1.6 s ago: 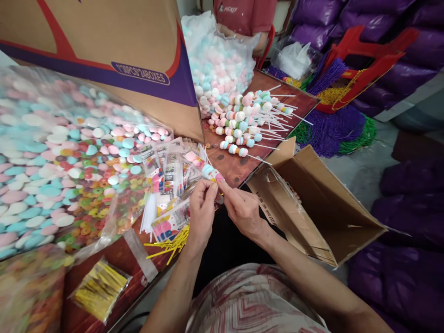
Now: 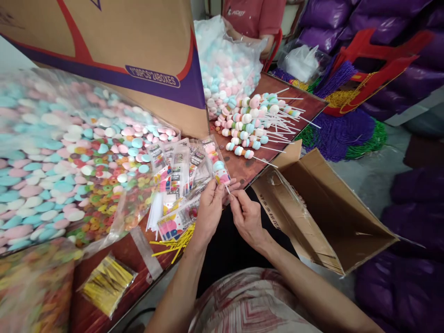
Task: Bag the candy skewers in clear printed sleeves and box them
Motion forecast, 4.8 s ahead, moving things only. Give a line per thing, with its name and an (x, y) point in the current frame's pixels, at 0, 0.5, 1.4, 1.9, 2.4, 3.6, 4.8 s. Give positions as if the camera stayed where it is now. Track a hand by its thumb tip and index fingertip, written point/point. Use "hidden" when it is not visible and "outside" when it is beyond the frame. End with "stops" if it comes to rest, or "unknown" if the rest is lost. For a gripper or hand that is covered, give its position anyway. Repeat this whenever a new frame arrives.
pastel candy skewer: (219, 167) (221, 168) (206, 175) (189, 174) (127, 183) (182, 174) (209, 170)
clear printed sleeve: (216, 163) (219, 165) (203, 171) (184, 169) (125, 179) (183, 170) (209, 166)
gold twist tie: hidden hidden hidden hidden hidden (227, 178) (201, 185)
left hand: (226, 180)/(231, 180) (229, 190)/(228, 202) (222, 181)/(226, 188) (199, 189)/(213, 184) (144, 196)/(141, 211) (187, 188)/(178, 191) (209, 186)/(205, 188)
right hand: (231, 197)/(227, 201) (232, 196)/(231, 203) (227, 199)/(228, 210) (202, 188)/(211, 208) (207, 183)/(207, 191) (232, 180)/(232, 185) (215, 187)/(212, 192)

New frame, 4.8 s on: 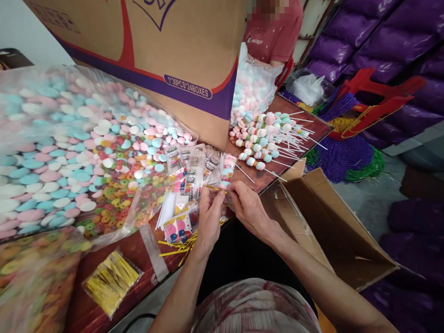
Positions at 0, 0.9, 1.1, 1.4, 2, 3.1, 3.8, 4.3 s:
pastel candy skewer: (226, 176) (243, 179) (245, 177) (240, 175) (241, 169) (300, 199) hidden hidden
clear printed sleeve: (227, 172) (244, 173) (246, 172) (242, 170) (241, 166) (301, 195) hidden hidden
gold twist tie: (217, 189) (239, 197) (238, 195) (236, 193) (242, 188) (294, 221) hidden hidden
clear printed sleeve: hidden hidden hidden hidden hidden hidden (208, 201) (202, 192)
left hand: (226, 191)/(220, 192) (240, 194)/(236, 198) (240, 192)/(239, 192) (240, 192)/(236, 191) (242, 185)/(243, 185) (301, 218)/(301, 220) (198, 199)/(196, 200) (202, 178)/(198, 186)
right hand: (231, 192)/(226, 197) (242, 195)/(246, 200) (242, 193)/(244, 196) (239, 193)/(241, 199) (247, 194)/(243, 199) unknown

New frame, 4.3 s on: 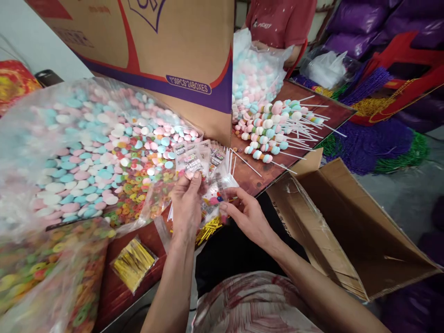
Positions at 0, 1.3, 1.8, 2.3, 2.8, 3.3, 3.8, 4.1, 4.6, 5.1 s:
clear printed sleeve: (205, 185) hidden (150, 170) (218, 170) (234, 172) (241, 166) (235, 161) (237, 160) (236, 163) (238, 165)
pastel candy skewer: (258, 154) (258, 154) (258, 154) (258, 154) (258, 154) (258, 154) (272, 158) (271, 170) (270, 175) (269, 177)
right hand: (222, 203)/(221, 197) (202, 160)/(194, 162) (194, 151)/(185, 152) (226, 169)/(229, 177) (250, 165)/(254, 187) (269, 159)/(269, 169) (293, 170)/(288, 173) (298, 182)/(293, 182) (300, 188)/(295, 187) (299, 187)/(295, 189)

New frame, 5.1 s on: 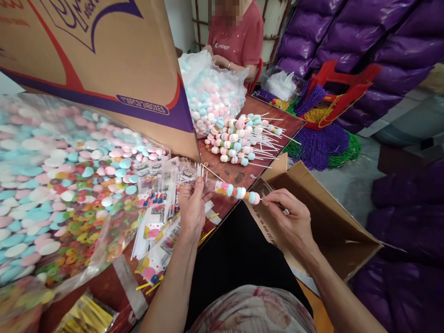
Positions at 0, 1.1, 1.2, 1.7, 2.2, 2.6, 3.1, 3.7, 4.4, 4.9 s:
clear printed sleeve: (207, 186) (210, 190) (211, 191) (206, 191) (207, 192) (213, 190) (218, 190) (215, 182) (213, 192) (212, 192)
pastel candy skewer: (240, 192) (237, 197) (238, 196) (231, 200) (232, 201) (230, 199) (229, 197) (227, 197) (228, 200) (228, 200)
left hand: (204, 176)/(203, 181) (211, 179)/(210, 186) (211, 179)/(210, 185) (203, 182)/(202, 188) (208, 183)/(207, 189) (220, 185)/(219, 188) (223, 186)/(222, 187) (230, 187)/(230, 191) (219, 181)/(220, 188) (216, 184)/(224, 191)
right hand: (267, 201)/(263, 203) (266, 210)/(260, 209) (265, 209)/(259, 209) (256, 215)/(251, 215) (258, 218)/(250, 215) (252, 216)/(242, 211) (251, 214)/(241, 211) (243, 213)/(239, 212) (250, 210)/(245, 213) (251, 215)/(243, 212)

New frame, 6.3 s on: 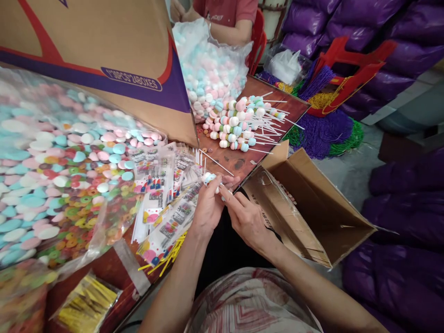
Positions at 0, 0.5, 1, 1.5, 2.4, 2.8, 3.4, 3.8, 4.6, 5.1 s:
left hand: (223, 175)/(224, 177) (225, 175)/(228, 168) (232, 182)/(241, 180) (213, 160)/(219, 167) (213, 167)/(222, 173) (217, 169)/(218, 174) (224, 170)/(222, 176) (212, 165)/(218, 170) (212, 164)/(214, 172) (213, 167)/(215, 173)
right hand: (230, 201)/(217, 187) (229, 198)/(224, 182) (230, 195)/(221, 184) (230, 192)/(222, 182) (223, 190)/(224, 186) (225, 198)/(215, 189) (231, 201)/(224, 188) (234, 196)/(229, 201) (230, 201)/(229, 212) (227, 197)/(225, 207)

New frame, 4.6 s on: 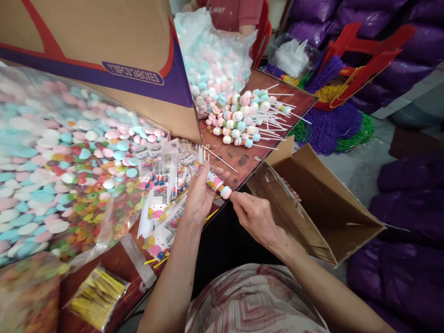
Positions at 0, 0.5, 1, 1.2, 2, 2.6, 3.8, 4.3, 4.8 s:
clear printed sleeve: (207, 175) (211, 177) (202, 171) (209, 172) (217, 161) (221, 160) (221, 162) (205, 163) (202, 161)
pastel candy skewer: (216, 182) (214, 181) (207, 175) (214, 176) (220, 164) (224, 164) (224, 165) (208, 167) (205, 164)
left hand: (215, 160)/(217, 168) (216, 164)/(218, 170) (216, 163)/(217, 169) (224, 167)/(227, 174) (223, 171)/(225, 174) (226, 177)/(229, 175) (220, 175)/(228, 181) (228, 172)/(232, 176) (229, 181)/(236, 176)
right hand: (233, 198)/(232, 209) (231, 193)/(228, 203) (227, 192)/(228, 201) (226, 191)/(227, 195) (229, 176)/(231, 188) (235, 178)/(238, 194) (238, 181)/(241, 197) (229, 195)/(229, 204) (227, 184)/(231, 198)

